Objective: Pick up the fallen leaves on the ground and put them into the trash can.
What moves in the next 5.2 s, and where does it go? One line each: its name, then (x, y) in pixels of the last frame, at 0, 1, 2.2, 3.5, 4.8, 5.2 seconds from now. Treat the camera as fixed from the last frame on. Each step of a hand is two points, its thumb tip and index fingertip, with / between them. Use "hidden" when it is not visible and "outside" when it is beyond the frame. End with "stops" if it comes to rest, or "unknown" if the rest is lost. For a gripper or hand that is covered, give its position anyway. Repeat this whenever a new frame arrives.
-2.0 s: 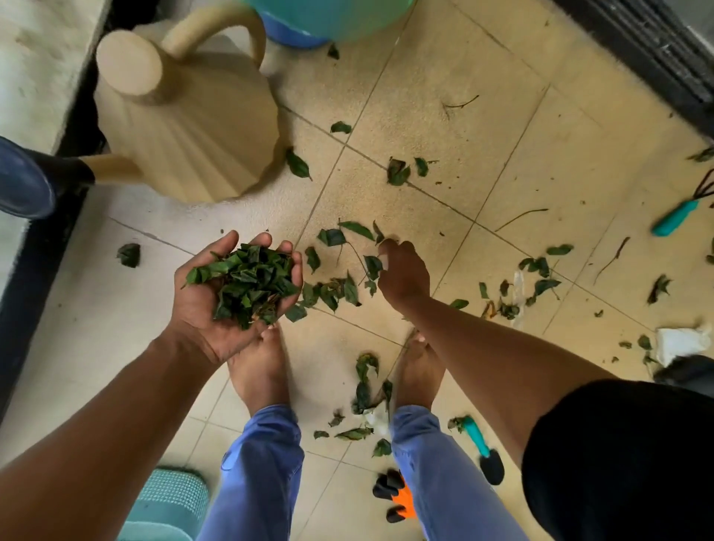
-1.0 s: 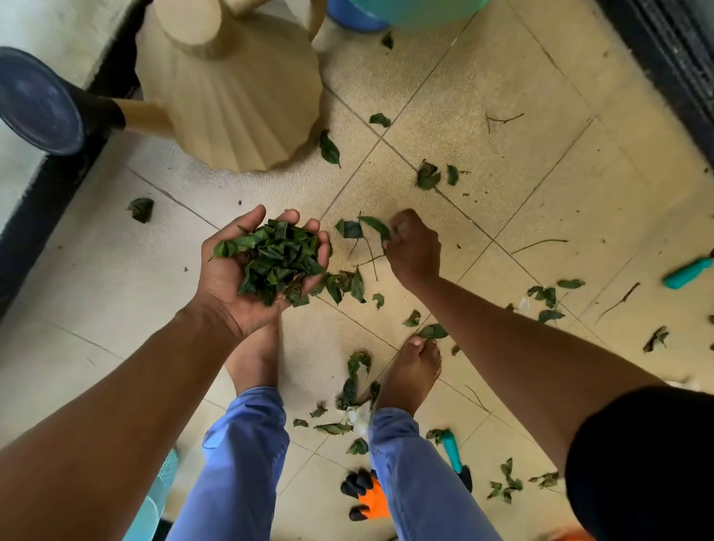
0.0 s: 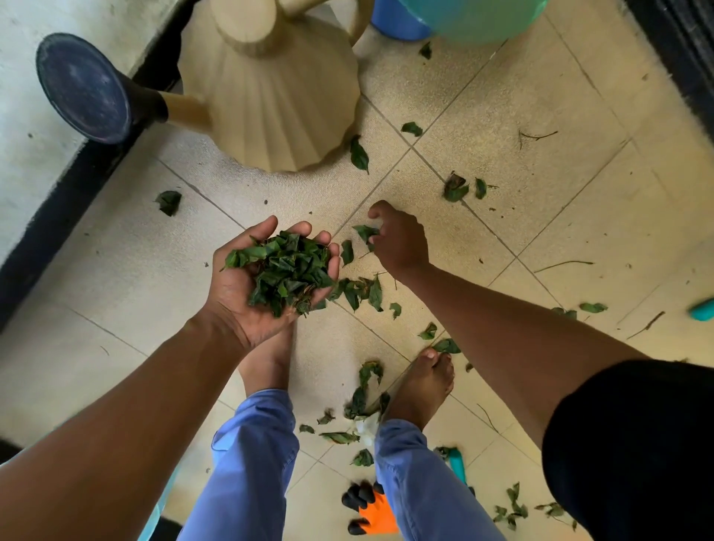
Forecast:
large handful of green leaves: (286, 271) (283, 275) (237, 299) (281, 319) (349, 335) (372, 329)
small bunch of green leaves: (367, 233) (414, 218) (341, 244) (409, 338) (418, 325) (440, 363)
left hand: (280, 221)/(310, 230) (273, 223)/(302, 233) (219, 250)/(249, 259) (278, 274)/(307, 289) (362, 298)/(387, 316) (388, 291)/(416, 309)
right hand: (374, 239)/(370, 219) (413, 225)/(409, 215) (346, 254)/(348, 243) (409, 346)/(413, 347) (429, 337)/(425, 329) (439, 375)/(451, 366)

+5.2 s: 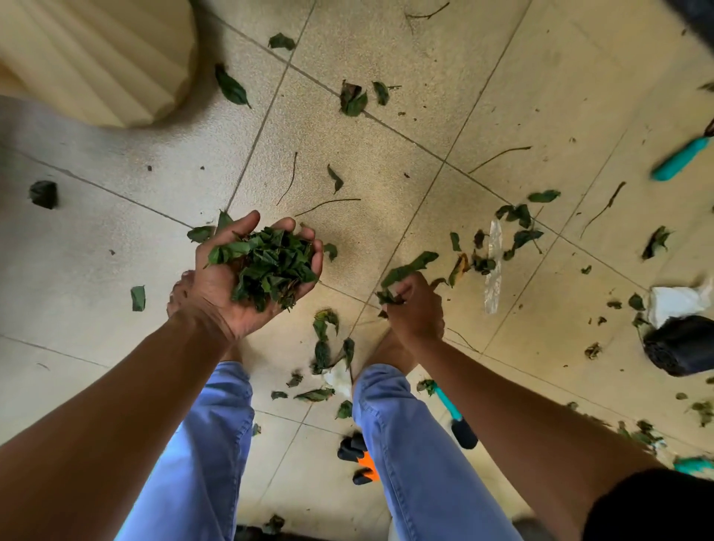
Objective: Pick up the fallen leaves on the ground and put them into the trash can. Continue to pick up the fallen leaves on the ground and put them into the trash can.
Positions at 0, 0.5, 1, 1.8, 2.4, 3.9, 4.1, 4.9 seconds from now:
large handful of green leaves: (271, 265) (282, 267) (294, 264) (297, 260) (295, 207) outside stops
small bunch of green leaves: (390, 294) (392, 284) (408, 285) (414, 263) (489, 87) hidden hidden hidden
left hand: (261, 214)/(292, 225) (293, 219)/(322, 233) (313, 214)/(340, 226) (319, 207)/(347, 219) (281, 80)/(328, 94) unknown
right hand: (388, 306)/(398, 293) (403, 296)/(397, 272) (412, 299)/(412, 295) (434, 277)/(428, 271) (469, 118)/(515, 101) outside unknown

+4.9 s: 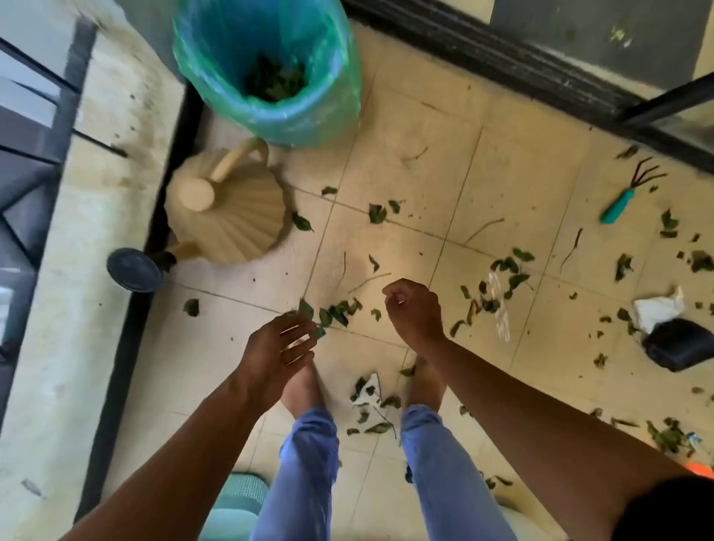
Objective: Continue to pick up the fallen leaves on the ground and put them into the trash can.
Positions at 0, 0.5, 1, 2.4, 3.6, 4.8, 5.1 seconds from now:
crumpled handful of green leaves: (339, 312) (340, 313) (348, 311) (314, 354) (269, 374) (284, 362) (295, 358)
left hand: (292, 322)/(309, 319) (313, 344)/(330, 343) (312, 346)/(323, 346) (310, 338)/(323, 334) (262, 352)/(274, 358) (278, 340)/(296, 339) (293, 327)/(301, 343)
right hand: (392, 300)/(381, 296) (341, 330)/(346, 314) (356, 321)/(354, 322) (353, 315)/(351, 314) (316, 330)/(283, 314) (296, 363)/(289, 360) (304, 358)/(300, 355)

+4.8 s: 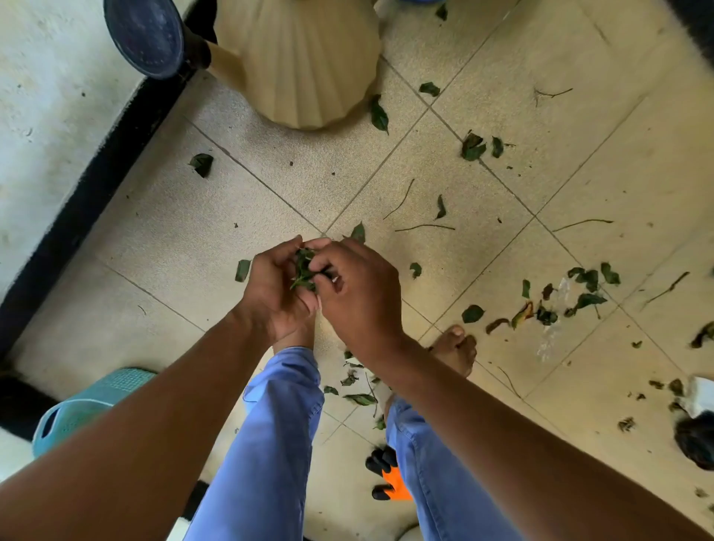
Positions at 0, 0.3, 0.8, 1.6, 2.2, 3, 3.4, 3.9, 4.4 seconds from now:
crumpled handful of green leaves: (305, 269) (320, 271) (281, 280) (243, 278) (206, 309) (194, 321) (192, 303) (272, 248) (307, 202)
left hand: (305, 240)/(330, 246) (333, 231)/(334, 255) (283, 245)/(294, 260) (250, 253)/(266, 260) (205, 281)/(203, 294) (196, 290)/(193, 304) (196, 271)/(193, 285) (280, 217)/(280, 232) (317, 175)/(319, 186)
right hand: (322, 276)/(316, 267) (332, 275)/(327, 270) (360, 257)/(342, 233) (246, 299)/(244, 299) (233, 212)/(200, 184) (257, 295)/(234, 286) (267, 279)/(258, 272) (388, 183)/(378, 174) (393, 134)/(378, 120)

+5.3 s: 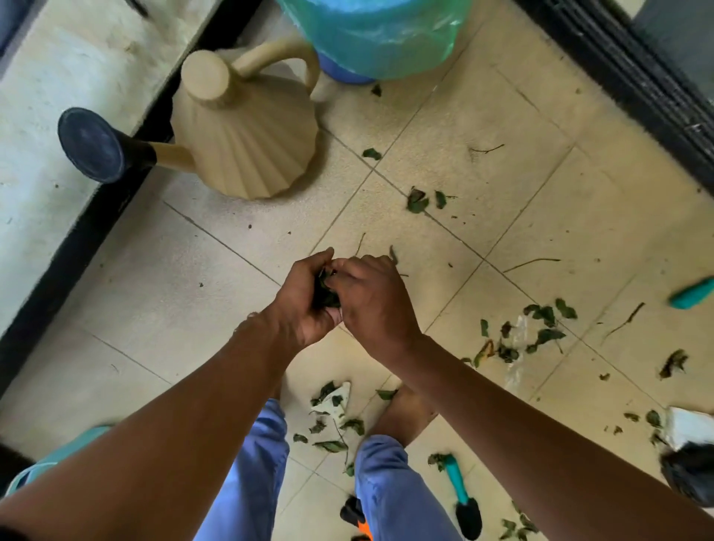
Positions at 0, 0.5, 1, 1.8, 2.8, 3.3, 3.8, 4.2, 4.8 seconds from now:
crumpled handful of green leaves: (324, 289) (403, 289) (382, 271) (339, 249) (303, 234) (306, 235) (290, 232) (303, 233) (363, 272)
folded green leaf: (417, 201) (417, 201) (417, 201) (417, 208) (359, 147) (357, 145) (351, 153) (344, 162) hidden
left hand: (334, 254)/(345, 269) (414, 242)/(445, 261) (389, 249)/(399, 256) (351, 225)/(355, 234) (314, 211)/(318, 218) (317, 211)/(321, 219) (301, 208)/(305, 214) (310, 210)/(316, 215) (381, 231)/(384, 249)
right hand: (342, 290)/(332, 284) (418, 308)/(419, 268) (428, 250)/(418, 220) (428, 226)/(420, 221) (378, 165)/(368, 145) (365, 150)/(361, 144) (359, 154)/(349, 148) (347, 168)/(351, 157) (381, 282)/(368, 266)

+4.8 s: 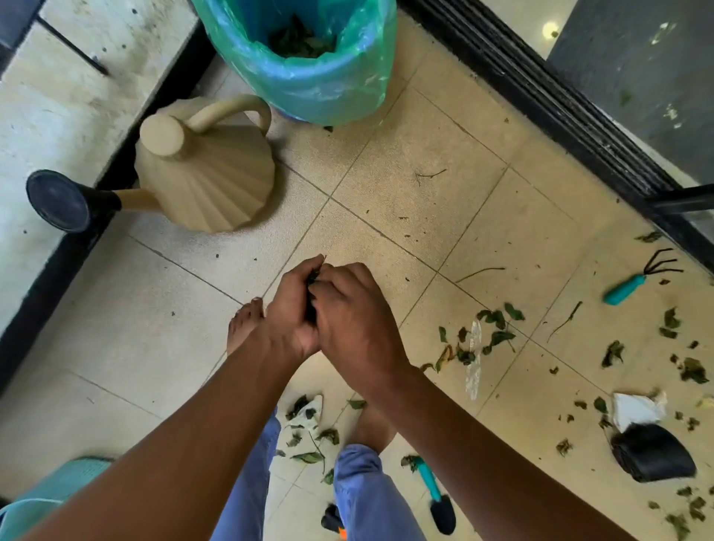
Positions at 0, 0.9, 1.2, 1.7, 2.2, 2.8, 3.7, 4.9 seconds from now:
crumpled handful of green leaves: (312, 299) (307, 316) (285, 309) (295, 300) (352, 333) (395, 377) (405, 377) (434, 373)
left hand: (328, 261)/(330, 278) (319, 281)/(318, 298) (299, 276)/(297, 291) (306, 269)/(305, 285) (376, 304)/(369, 322) (417, 354)/(412, 369) (426, 356)/(422, 371) (453, 351)/(450, 367)
right hand: (327, 308)/(316, 294) (373, 284)/(369, 265) (354, 280)/(358, 272) (353, 266)/(352, 265) (367, 348)/(358, 343) (461, 387)/(467, 372) (476, 369)/(478, 364) (476, 374)/(480, 361)

